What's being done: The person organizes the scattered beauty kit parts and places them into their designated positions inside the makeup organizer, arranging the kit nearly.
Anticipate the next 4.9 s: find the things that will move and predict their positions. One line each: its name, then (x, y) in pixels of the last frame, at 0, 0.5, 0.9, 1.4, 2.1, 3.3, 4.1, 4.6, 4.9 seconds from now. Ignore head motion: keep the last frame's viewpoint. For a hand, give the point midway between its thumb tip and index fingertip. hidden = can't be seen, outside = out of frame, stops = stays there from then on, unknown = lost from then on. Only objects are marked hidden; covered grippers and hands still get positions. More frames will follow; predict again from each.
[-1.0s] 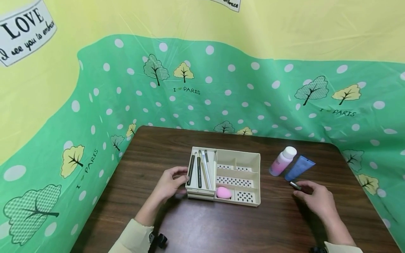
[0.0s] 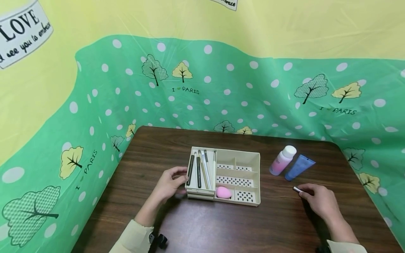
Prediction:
pink makeup brush with silver ferrule: (306, 194) (299, 188) (289, 184) (275, 178) (254, 177) (233, 181) stops
right hand: (308, 192) (299, 186) (289, 181) (275, 177) (252, 175) (232, 181) (232, 182) (234, 182) (241, 179)

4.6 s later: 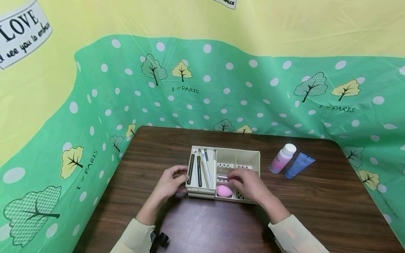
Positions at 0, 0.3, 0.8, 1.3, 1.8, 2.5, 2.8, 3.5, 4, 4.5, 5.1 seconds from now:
blue cosmetic tube: (300, 165) (300, 165) (300, 165) (300, 165) (300, 165) (300, 164) (299, 165) (301, 167) (301, 165) (289, 156) (267, 149)
right hand: (235, 180) (241, 178) (264, 176) (286, 175) (299, 177) (310, 169) (308, 168) (312, 169) (311, 168) (299, 158) (276, 148)

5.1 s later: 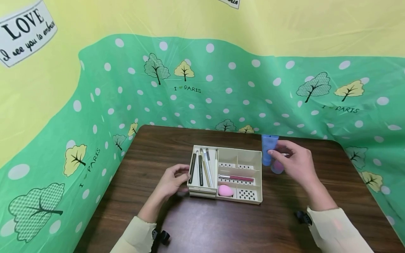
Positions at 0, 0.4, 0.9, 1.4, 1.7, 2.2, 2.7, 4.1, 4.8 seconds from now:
blue cosmetic tube: (269, 149) (257, 147) (244, 148) (237, 152) (234, 155) stops
right hand: (279, 148) (267, 147) (254, 149) (248, 153) (244, 157) (240, 159) (242, 160) (263, 165) (283, 174)

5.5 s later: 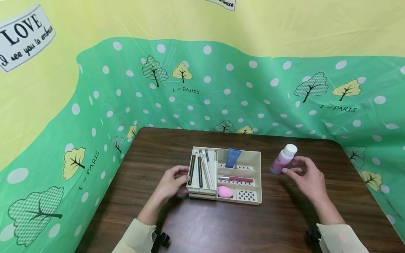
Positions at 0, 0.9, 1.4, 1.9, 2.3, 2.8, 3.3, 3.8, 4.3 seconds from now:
pink bottle with white cap: (283, 160) (284, 160) (285, 159) (287, 150) (282, 146) (268, 147) (257, 151) (252, 156) (248, 159)
right hand: (297, 165) (296, 158) (298, 156) (300, 148) (294, 143) (279, 144) (268, 148) (262, 154) (259, 159)

